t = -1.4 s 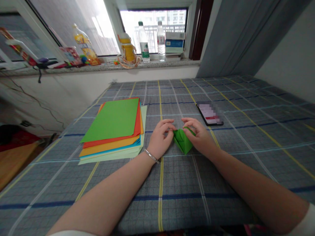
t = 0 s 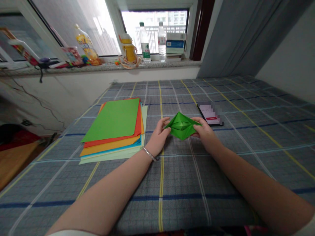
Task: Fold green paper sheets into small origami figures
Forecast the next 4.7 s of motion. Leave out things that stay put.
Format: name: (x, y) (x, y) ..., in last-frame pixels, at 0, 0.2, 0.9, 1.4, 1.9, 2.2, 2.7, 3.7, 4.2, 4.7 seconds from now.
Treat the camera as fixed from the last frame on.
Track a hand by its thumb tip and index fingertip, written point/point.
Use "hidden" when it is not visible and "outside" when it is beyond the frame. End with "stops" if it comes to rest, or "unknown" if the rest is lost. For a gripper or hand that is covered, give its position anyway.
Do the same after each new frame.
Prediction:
green origami boat: (182, 127) (182, 126) (179, 126) (181, 127) (185, 129) (189, 129) (190, 132) (176, 133) (177, 130) (179, 131)
left hand: (170, 128)/(171, 119) (168, 128)/(169, 119) (177, 130)/(170, 118) (185, 138)/(177, 121) (179, 134)/(171, 119) (185, 138)/(180, 118) (197, 156)/(183, 121) (174, 131)/(167, 124) (167, 126)/(167, 114) (164, 132)/(169, 131)
right hand: (193, 126)/(190, 121) (194, 125)/(191, 120) (185, 133)/(181, 124) (185, 133)/(184, 128) (187, 133)/(187, 131) (187, 134)/(187, 132) (186, 132)/(184, 134) (186, 133)/(183, 129) (194, 130)/(188, 130) (199, 132)/(191, 132)

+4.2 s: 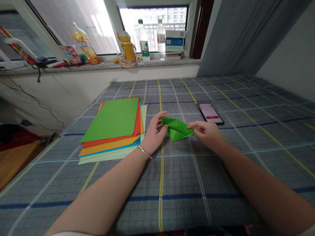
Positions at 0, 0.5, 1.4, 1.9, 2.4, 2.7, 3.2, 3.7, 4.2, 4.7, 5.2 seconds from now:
green origami boat: (176, 129) (179, 131) (180, 132) (179, 135) stops
left hand: (167, 125)/(167, 113) (164, 131)/(168, 131) (167, 135)/(165, 137) (167, 132)/(162, 138) (165, 132)/(165, 126) (174, 133)/(175, 131) (178, 138)/(176, 130) (178, 140)/(178, 129) (175, 142)/(174, 127) (163, 138)/(163, 126) (159, 132)/(162, 124)
right hand: (194, 129)/(188, 129) (199, 131)/(191, 131) (196, 130)/(195, 132) (194, 130)/(196, 135) (194, 132)/(188, 128) (184, 137)/(184, 135) (181, 139)/(184, 136) (178, 140)/(183, 136) (183, 141)/(178, 129) (189, 137)/(185, 127) (194, 131)/(189, 124)

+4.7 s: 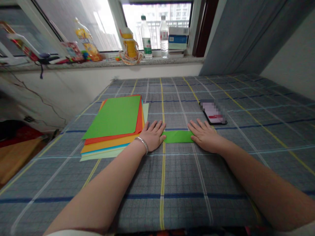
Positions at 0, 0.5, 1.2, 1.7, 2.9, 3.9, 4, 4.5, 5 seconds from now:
green origami boat: (179, 136) (180, 135) (187, 135) (187, 137) (183, 137) stops
left hand: (165, 136)/(165, 125) (161, 130)/(164, 122) (180, 142)/(178, 134) (179, 139)/(176, 139) (178, 137)/(178, 137) (174, 140)/(177, 141) stops
right hand: (191, 136)/(187, 126) (196, 130)/(192, 123) (201, 120)/(195, 127) (194, 139)/(187, 136) (189, 140)/(183, 140) (190, 140)/(184, 141) (190, 141)/(185, 141) (192, 140)/(187, 141) (192, 141)/(188, 142)

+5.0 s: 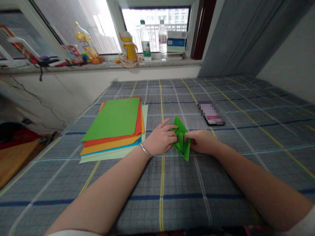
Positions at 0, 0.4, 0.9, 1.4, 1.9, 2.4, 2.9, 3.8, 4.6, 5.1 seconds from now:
green origami boat: (182, 138) (184, 137) (183, 135) (192, 108) (190, 104) stops
green paper sheet: (115, 118) (115, 118) (115, 118) (115, 118) (115, 118) (115, 118) (114, 118) (116, 119) (147, 128) (160, 130)
left hand: (172, 143)/(175, 143) (169, 143)/(178, 141) (169, 141)/(176, 137) (162, 131)/(167, 124) (162, 133)/(166, 127) (163, 133)/(167, 127) (138, 126)/(132, 123) (132, 128)/(133, 130) (175, 140)/(169, 140) (183, 145)/(178, 143)
right hand: (190, 142)/(187, 144) (200, 141)/(189, 139) (180, 152)/(185, 150) (198, 113)/(201, 113) (195, 108)/(198, 109) (197, 109)/(202, 101) (187, 135)/(188, 133) (187, 135)/(187, 133) (185, 137)/(179, 128) (186, 140)/(174, 139)

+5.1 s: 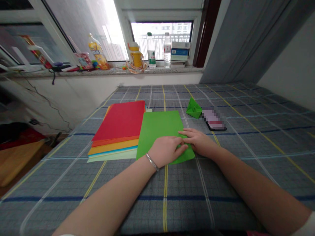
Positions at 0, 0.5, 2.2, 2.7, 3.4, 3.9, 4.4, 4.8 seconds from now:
green paper sheet: (164, 133) (169, 137) (183, 138) (183, 139) (185, 137) stops
left hand: (187, 147)/(182, 145) (164, 136)/(159, 124) (165, 128)/(163, 123) (166, 126)/(159, 119) (163, 134)/(166, 122) (166, 127)/(167, 123) stops
right hand: (189, 143)/(178, 142) (197, 145)/(185, 147) (199, 136)/(205, 139) (199, 136)/(200, 129) (200, 128)/(203, 117) (205, 124)/(203, 123) (206, 123)/(205, 119) (206, 123)/(204, 120)

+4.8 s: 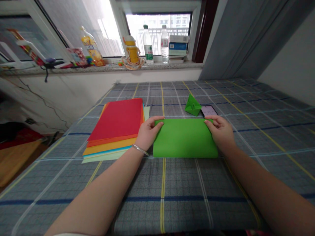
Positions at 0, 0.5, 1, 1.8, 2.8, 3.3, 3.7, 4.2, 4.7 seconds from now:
left hand: (163, 123)/(164, 119) (161, 128)/(163, 124) (161, 127)/(163, 124) (168, 132)/(175, 129) (179, 137)/(178, 130) (178, 140)/(177, 129) (181, 147)/(179, 131) (182, 157)/(179, 131) (170, 160)/(171, 132)
right hand: (205, 121)/(203, 118) (197, 126)/(195, 124) (194, 125)/(193, 124) (194, 125)/(193, 124) (187, 135)/(179, 130) (180, 146)/(179, 128) (180, 152)/(179, 128) (184, 157)/(180, 128) (197, 156)/(192, 130)

